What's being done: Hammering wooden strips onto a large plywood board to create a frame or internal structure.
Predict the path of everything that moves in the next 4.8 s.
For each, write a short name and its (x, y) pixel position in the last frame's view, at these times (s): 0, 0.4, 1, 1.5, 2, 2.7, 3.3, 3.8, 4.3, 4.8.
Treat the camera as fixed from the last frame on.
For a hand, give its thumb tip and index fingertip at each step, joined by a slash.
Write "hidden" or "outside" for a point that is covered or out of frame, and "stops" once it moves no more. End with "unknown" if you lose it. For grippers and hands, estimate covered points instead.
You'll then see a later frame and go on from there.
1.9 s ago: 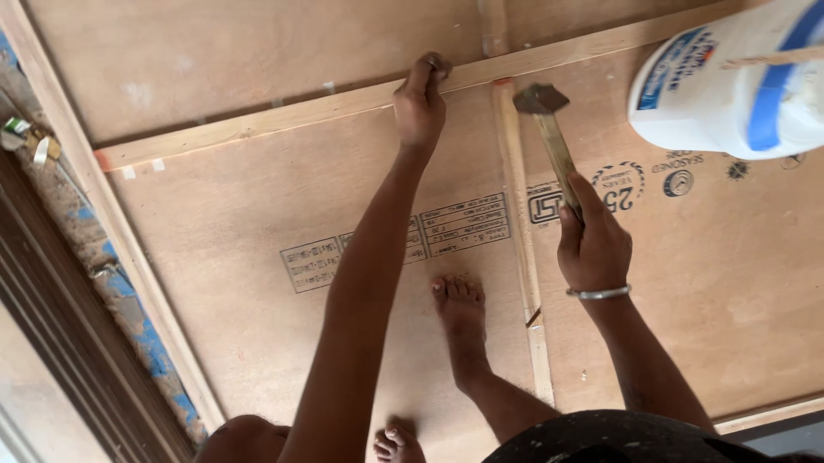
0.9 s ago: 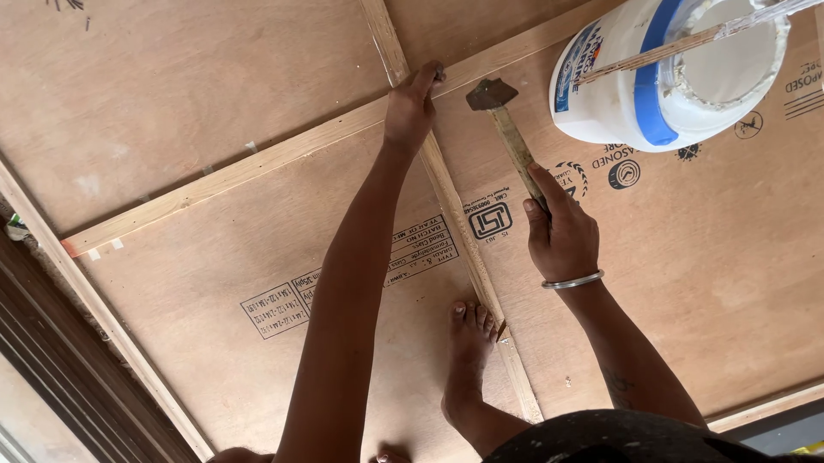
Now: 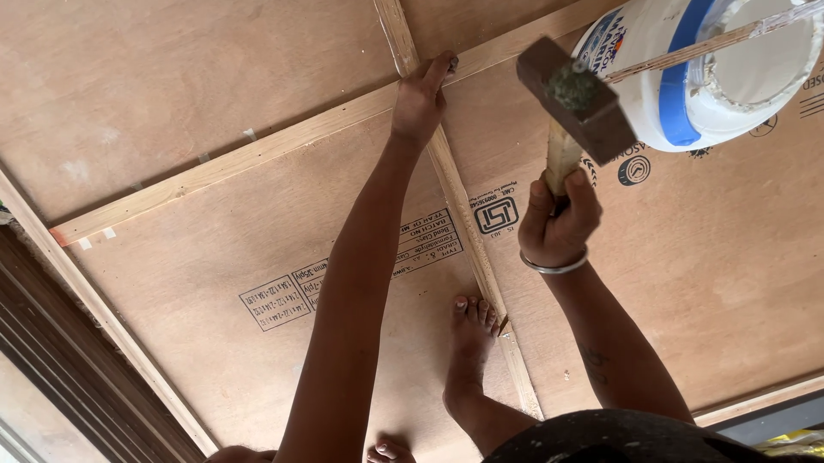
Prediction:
hammer with wooden handle: (565, 141) (536, 117) (509, 159) (496, 171) (484, 163) (507, 176) (545, 267) (536, 285) (549, 297) (597, 352)
small metal nail punch: (451, 66) (453, 65) (441, 105) (441, 114) hidden hidden (473, 200) (479, 222) stops
left hand: (439, 79)/(452, 55) (440, 75)/(453, 54) (437, 106)/(442, 100) (428, 121)/(439, 104) (429, 121)/(443, 106) (425, 112)/(434, 102) (458, 206)/(472, 193) (464, 228)/(482, 217) stops
right hand: (536, 177)/(547, 154) (524, 163)/(536, 136) (521, 211)/(533, 180) (510, 222)/(520, 191) (503, 210)/(505, 180) (517, 225)/(530, 198) (542, 303)/(561, 281) (537, 325)/(552, 301) (545, 330)/(561, 311) (555, 349)/(556, 340)

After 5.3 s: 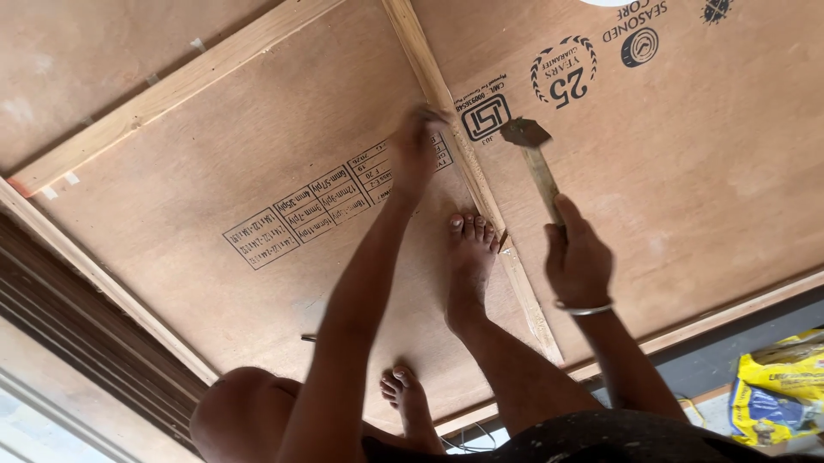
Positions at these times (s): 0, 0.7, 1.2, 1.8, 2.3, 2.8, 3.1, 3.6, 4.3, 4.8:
hammer with wooden handle: (542, 177) (653, 278) (634, 280) (651, 264) (639, 276) (571, 279) (564, 273) (556, 288) (574, 285) (567, 300)
small metal nail punch: (439, 121) (456, 198) (454, 194) (460, 196) (481, 205) (503, 213) (505, 213) (504, 217) (504, 222) (517, 258)
left hand: (438, 130)/(448, 118) (452, 184)/(455, 177) (446, 192)/(452, 184) (449, 187)/(455, 183) (458, 194)/(469, 182) (495, 219)/(505, 209) (489, 223)/(505, 210) (486, 223)/(501, 209) (495, 217)/(503, 212) (513, 261)/(518, 254)
right hand: (551, 220)/(564, 193) (641, 272)/(634, 263) (643, 311)/(629, 278) (677, 298)/(663, 257) (641, 307)/(649, 273) (574, 312)/(583, 281) (562, 307)/(574, 282) (561, 323)/(572, 300) (569, 317)/(583, 298) (569, 329)/(576, 303)

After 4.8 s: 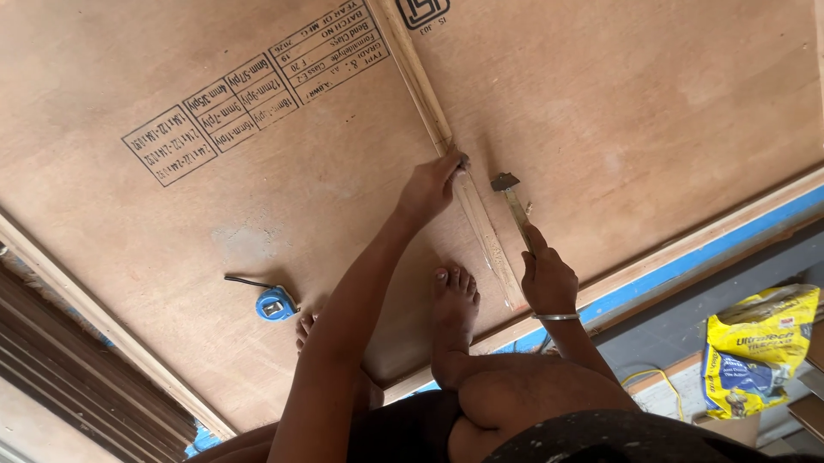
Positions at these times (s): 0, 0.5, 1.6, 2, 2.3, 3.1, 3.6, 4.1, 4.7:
hammer with wooden handle: (521, 221) (519, 217) (522, 233) (553, 226) (609, 260) (617, 230) (631, 232) (624, 250) (638, 247)
small metal nail punch: (462, 163) (472, 180) (456, 159) (448, 150) (449, 125) (452, 58) (539, 154) (541, 148) (538, 137)
left hand: (459, 168)/(463, 157) (457, 193)/(473, 175) (461, 197)/(477, 175) (438, 147)/(443, 138) (422, 100)/(426, 85) (422, 68)/(445, 52) (530, 139)/(536, 136) (530, 138)/(536, 134) (522, 130)/(545, 126)
right hand: (526, 254)/(531, 223) (522, 251)/(529, 222) (536, 263)/(538, 242) (560, 260)/(566, 228) (611, 278)/(604, 243) (608, 224)/(591, 215) (619, 229)/(607, 209) (615, 261)/(615, 215) (627, 230)/(623, 204)

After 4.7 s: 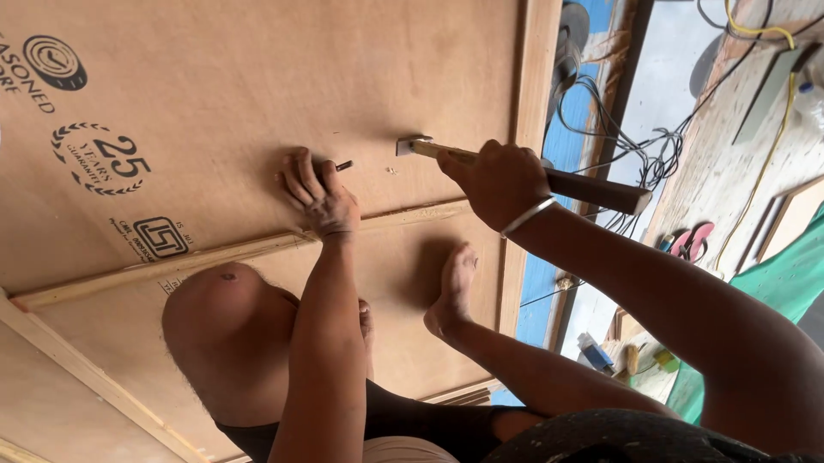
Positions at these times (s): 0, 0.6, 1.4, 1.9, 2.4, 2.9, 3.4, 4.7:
hammer with wooden handle: (496, 170) (502, 186) (632, 353) (696, 436) (512, 438) (504, 440) (533, 458) (522, 415)
small metal nail punch: (341, 167) (333, 165) (592, 93) (603, 295) (548, 393) (533, 388) (528, 387) (552, 363)
left hand: (329, 177)/(330, 164) (317, 180)/(319, 165) (560, 115)/(567, 103) (600, 304)/(603, 296) (546, 392)/(551, 394) (530, 385)/(533, 387) (530, 378)/(533, 386) (548, 361)/(556, 367)
right hand: (469, 175)/(442, 154) (492, 190)/(459, 162) unknown

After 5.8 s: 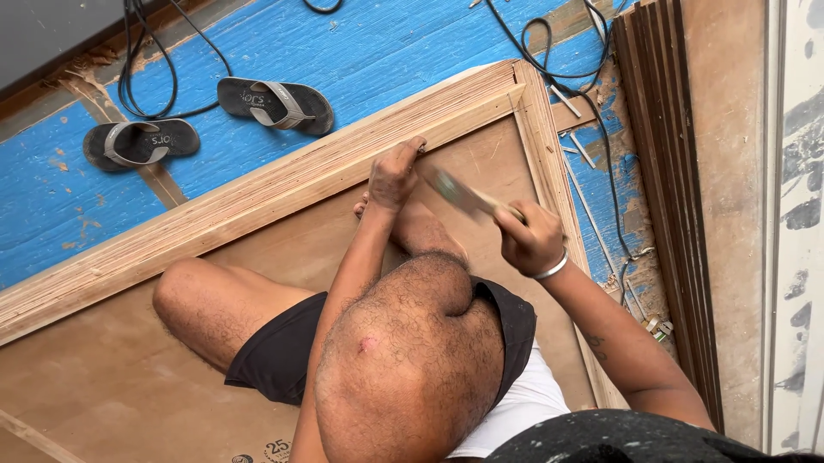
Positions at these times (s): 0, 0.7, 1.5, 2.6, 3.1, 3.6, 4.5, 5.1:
hammer with wooden handle: (487, 206) (483, 174) (396, 188) (362, 210) (385, 181) (373, 184) (377, 210) (353, 163)
small metal nail punch: (420, 149) (356, 151) (318, 202) hidden (291, 209) (321, 210) (258, 224) (218, 234)
left hand: (410, 150)/(422, 136) (370, 150)/(371, 140) (317, 202)/(313, 192) (328, 201)/(316, 191) (305, 202)/(298, 195) (321, 204)/(314, 196) (327, 201)/(319, 190) (226, 224)/(221, 220)
right hand: (500, 216)/(493, 204) (490, 207)/(491, 179) (416, 207)/(392, 182) (402, 213)/(353, 212) (407, 199)/(381, 177) (399, 198)/(368, 177) (404, 213)/(363, 228) (385, 190)/(352, 169)

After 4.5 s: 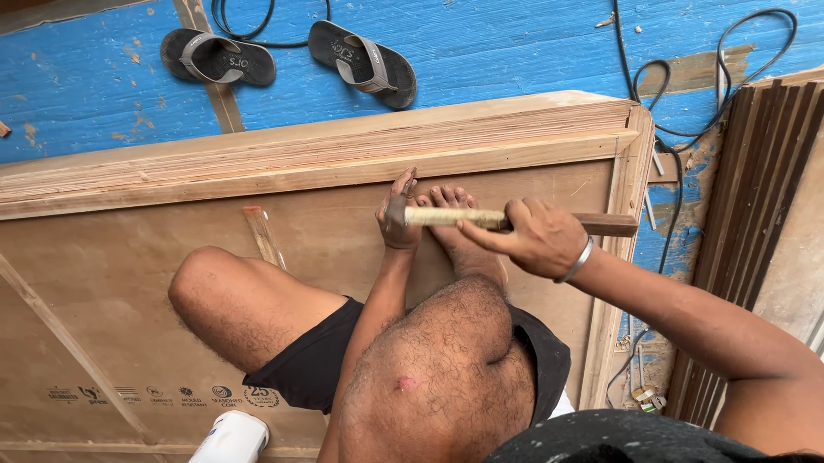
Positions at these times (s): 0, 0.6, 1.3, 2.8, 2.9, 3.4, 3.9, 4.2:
hammer with wooden handle: (476, 219) (469, 164) (352, 183) (328, 211) (321, 211) (286, 216) (244, 247) (254, 252)
small metal nail punch: (339, 186) (298, 183) (318, 210) (242, 228) (235, 221) (244, 213) stops
left hand: (412, 185)/(411, 173) (309, 176)/(305, 170) (320, 214)/(308, 205) (246, 226)/(242, 223) (237, 221)/(234, 219) (241, 214)/(239, 210) stops
right hand: (500, 229)/(457, 233) (489, 200)/(470, 171) (386, 199)/(353, 184) (363, 224)/(330, 215) (357, 224)/(325, 214) (321, 225)/(290, 217) (262, 248)/(233, 255) (272, 253)/(236, 263)

